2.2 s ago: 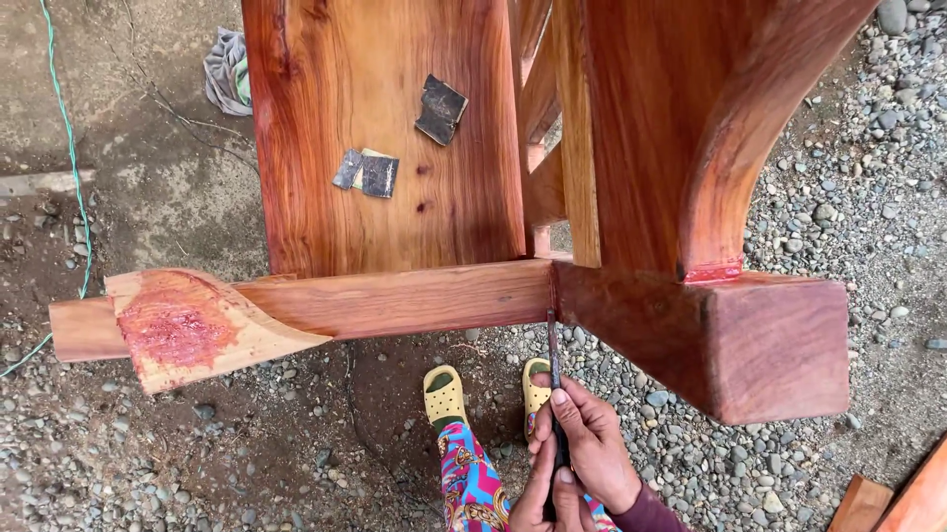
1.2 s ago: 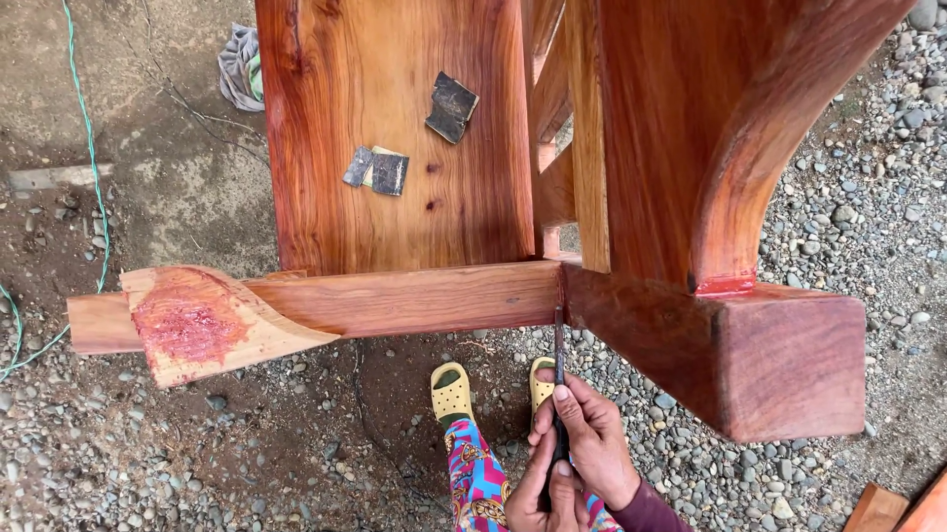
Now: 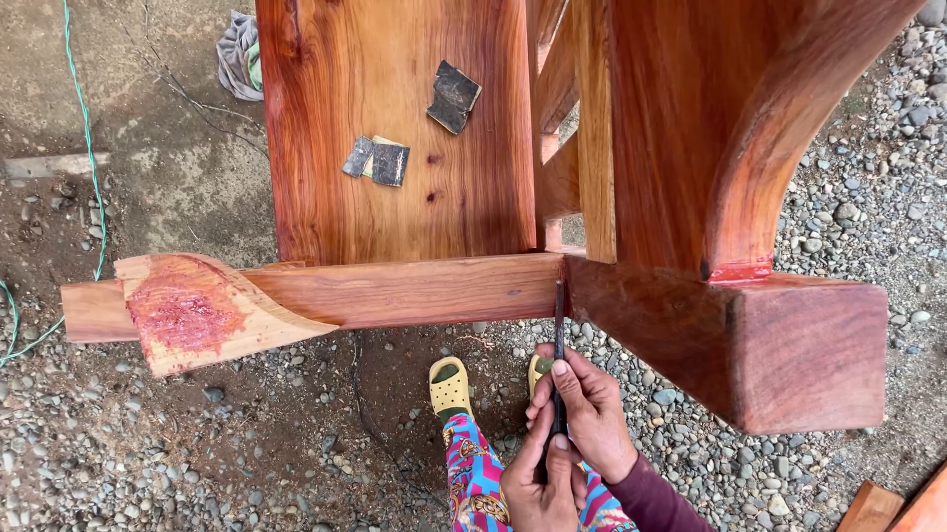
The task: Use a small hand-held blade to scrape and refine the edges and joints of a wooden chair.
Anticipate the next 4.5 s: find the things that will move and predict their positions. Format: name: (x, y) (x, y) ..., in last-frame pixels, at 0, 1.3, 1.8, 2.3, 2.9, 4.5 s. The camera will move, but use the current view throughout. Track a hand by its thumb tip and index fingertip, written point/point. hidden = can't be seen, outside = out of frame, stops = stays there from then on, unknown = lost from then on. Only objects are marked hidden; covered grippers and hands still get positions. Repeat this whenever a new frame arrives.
dark-handled metal chisel: (559, 384) (563, 384) (565, 382) (571, 374) (493, 440) (601, 433)
left hand: (562, 442)/(552, 407) (567, 440)/(557, 404) (568, 439)/(560, 403) (573, 429)/(566, 392) (502, 494)/(493, 451) (593, 499)/(584, 458)
right hand: (559, 368)/(538, 353) (563, 366)/(541, 351) (565, 366)/(544, 349) (572, 357)/(549, 348) (488, 438)/(465, 410) (609, 421)/(581, 396)

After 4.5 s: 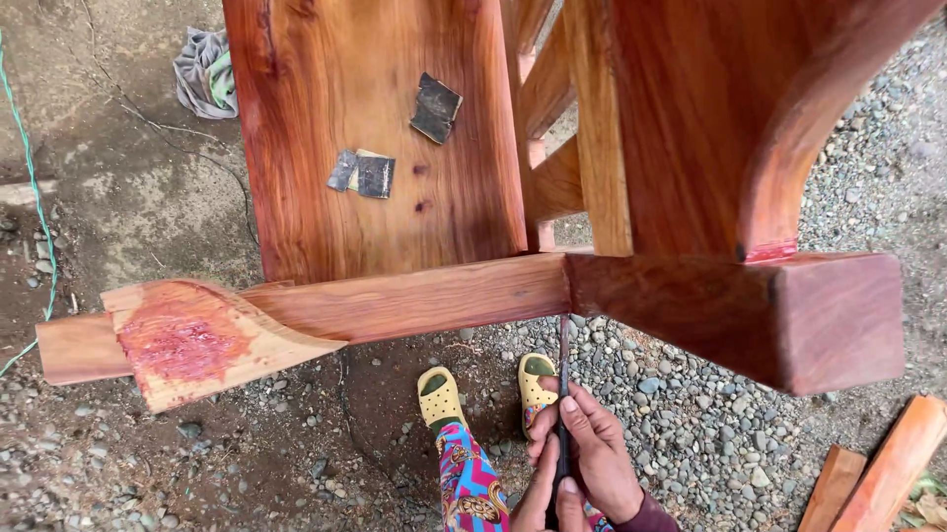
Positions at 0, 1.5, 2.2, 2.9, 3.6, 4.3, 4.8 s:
dark-handled metal chisel: (564, 417) (587, 396) (584, 384) (581, 384) (579, 374) (575, 356) (572, 332)
left hand: (565, 482)/(552, 444) (591, 459)/(575, 422) (593, 444)/(576, 404) (591, 444)/(571, 405) (589, 434)/(572, 395) (586, 413)/(568, 374) (582, 387)/(567, 348)
right hand: (569, 402)/(542, 383) (587, 378)/(562, 360) (584, 365)/(560, 349) (582, 366)/(558, 349) (580, 357)/(554, 342) (576, 338)/(552, 323) (573, 316)/(550, 311)

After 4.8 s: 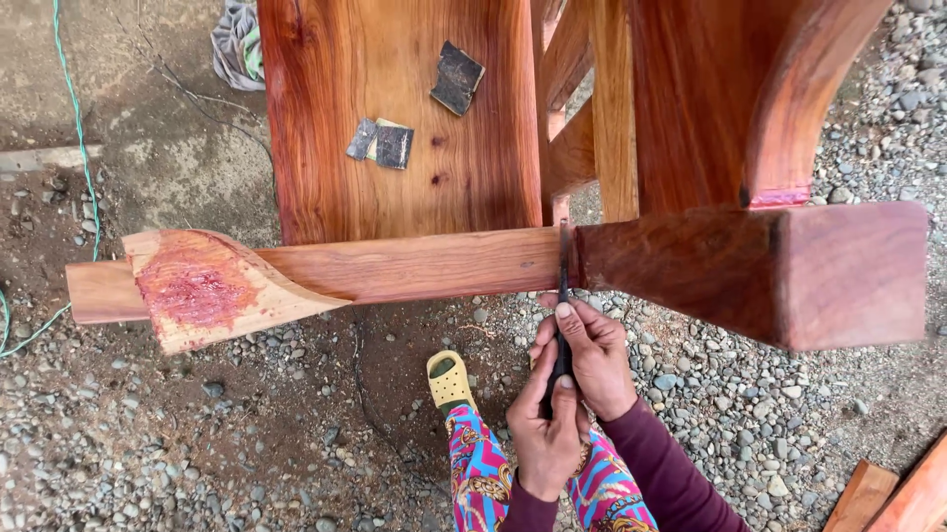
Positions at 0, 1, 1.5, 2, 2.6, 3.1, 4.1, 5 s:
dark-handled metal chisel: (562, 325) (238, 509) (371, 493) (489, 478) (522, 444) (575, 440) (672, 275) (679, 267)
left hand: (568, 382)/(557, 342) outside unknown
right hand: (564, 309)/(542, 301) (322, 397)/(316, 362) (326, 389)/(312, 360) (530, 442)/(501, 421) (548, 398)/(528, 407) (604, 376)/(578, 396) outside outside/(936, 77)

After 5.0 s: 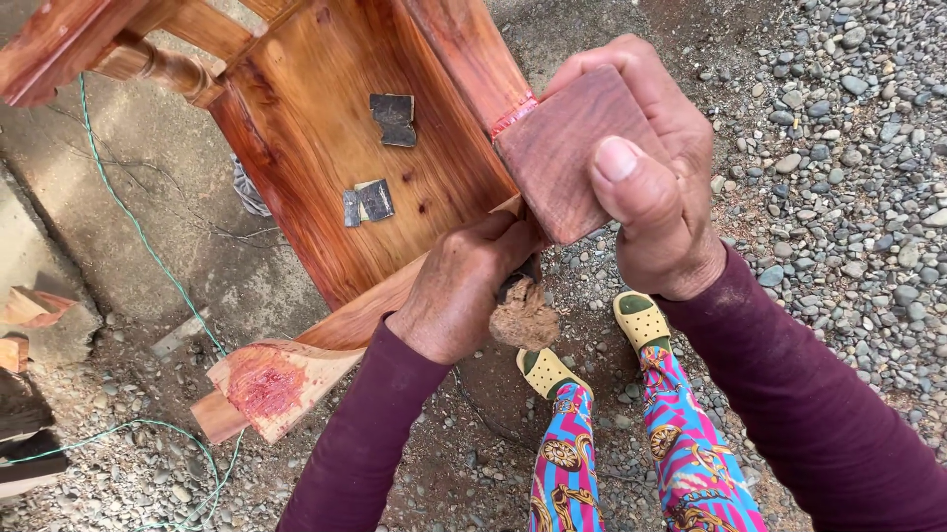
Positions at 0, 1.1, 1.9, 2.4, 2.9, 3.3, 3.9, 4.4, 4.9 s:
dark-handled metal chisel: (519, 294) (528, 297) (541, 356) (560, 394) (513, 480) (505, 502) (493, 486) (494, 494) (524, 398)
left hand: (517, 272)/(539, 240) (537, 299)/(542, 264) (535, 342)/(553, 311) (549, 387)/(557, 364) (533, 484)/(526, 457) (525, 498)/(512, 468) (513, 517)/(500, 467) outside/(509, 483) (534, 414)/(516, 391)
right hand: (609, 159)/(570, 98) (607, 131)/(570, 84) (604, 124)/(564, 78) (613, 139)/(568, 91) (618, 153)/(573, 96) (664, 179)/(614, 111) unknown

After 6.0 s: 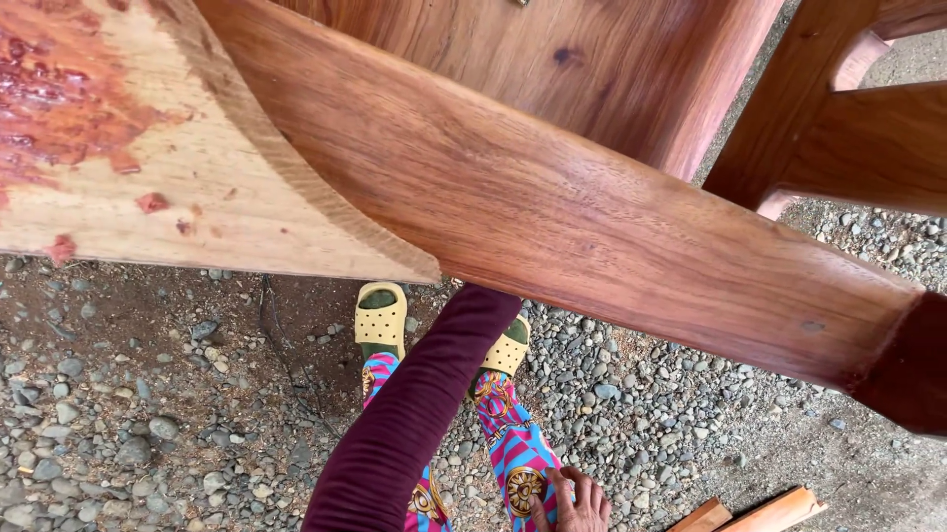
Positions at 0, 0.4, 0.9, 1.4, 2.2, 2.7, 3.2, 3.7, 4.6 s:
left hand: (482, 231)/(502, 212) (463, 246)/(477, 226) (470, 270)/(479, 247) (475, 289)/(480, 265) (521, 289)/(521, 257) (488, 306)/(485, 296) (512, 303)/(509, 286) (545, 271)/(538, 242) (539, 305)/(535, 273)
right hand: (532, 499)/(551, 463) (535, 499)/(557, 461) (536, 497)/(560, 458) (536, 492)/(562, 456) (539, 486)/(566, 448) (542, 482)/(568, 445) (546, 483)/(572, 447) (549, 479)/(574, 442) (553, 475)/(578, 437)

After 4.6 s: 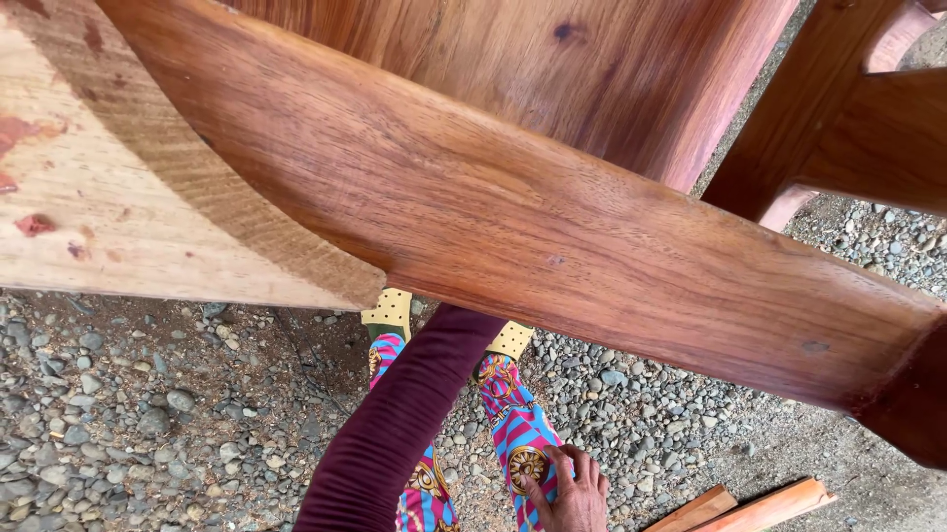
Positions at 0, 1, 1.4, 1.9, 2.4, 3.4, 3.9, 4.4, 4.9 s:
dark-handled metal chisel: hidden hidden (422, 321) (403, 477) outside outside outside (167, 492) (223, 508)
left hand: (517, 307)/(515, 275) (566, 277)/(573, 246) (557, 305)/(563, 284) (399, 491)/(402, 455) outside outside outside (167, 497)/(173, 457) (227, 499)/(238, 479)
right hand: (526, 480)/(553, 442) (534, 474)/(563, 437) (532, 472)/(561, 436) (542, 483)/(569, 448) (172, 528)/(171, 475) outside (55, 303)/outside (195, 278)/(172, 225) (144, 293)/(195, 228)

